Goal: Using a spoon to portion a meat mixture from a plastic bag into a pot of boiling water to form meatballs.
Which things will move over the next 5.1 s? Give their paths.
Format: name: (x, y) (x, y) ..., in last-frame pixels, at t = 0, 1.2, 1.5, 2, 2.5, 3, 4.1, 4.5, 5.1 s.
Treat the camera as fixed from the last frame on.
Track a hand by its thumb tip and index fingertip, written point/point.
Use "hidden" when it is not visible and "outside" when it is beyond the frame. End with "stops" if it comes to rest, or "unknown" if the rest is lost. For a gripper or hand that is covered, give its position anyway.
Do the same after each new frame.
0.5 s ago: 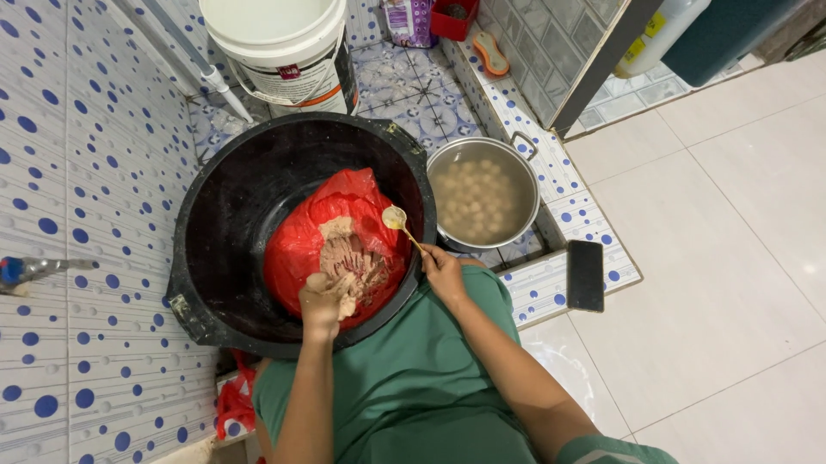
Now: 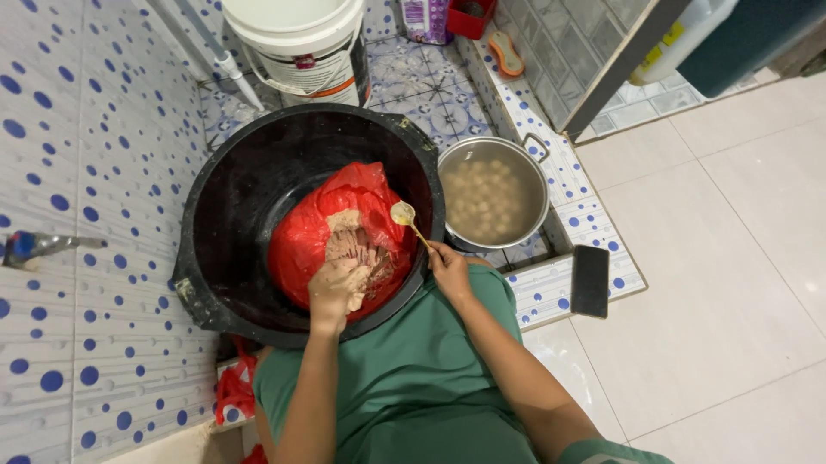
gold spoon: (413, 226) (412, 227) (396, 225) (339, 266) (354, 277) (468, 220) (401, 276) (383, 300) (396, 228)
handful of meat paste: (354, 289) (354, 294) (351, 293) (344, 300) (355, 297) (348, 279) (353, 278) (346, 292) (313, 283)
small raw meatball: hidden hidden hidden (326, 279) (343, 274) (452, 207) hidden hidden hidden
left hand: (362, 268)/(351, 265) (363, 267)/(356, 270) (354, 261)/(352, 264) (351, 263)/(347, 275) (359, 275)/(355, 275) (359, 272)/(357, 272) (361, 260)/(348, 267) (375, 283)/(366, 273) (316, 274)/(300, 274)
right hand: (432, 250)/(425, 242) (429, 247)/(423, 241) (423, 246)/(416, 241) (383, 284)/(366, 275) (388, 295)/(373, 288) (495, 238)/(489, 244) (431, 279)/(425, 280) (399, 297)/(391, 300) (419, 244)/(412, 240)

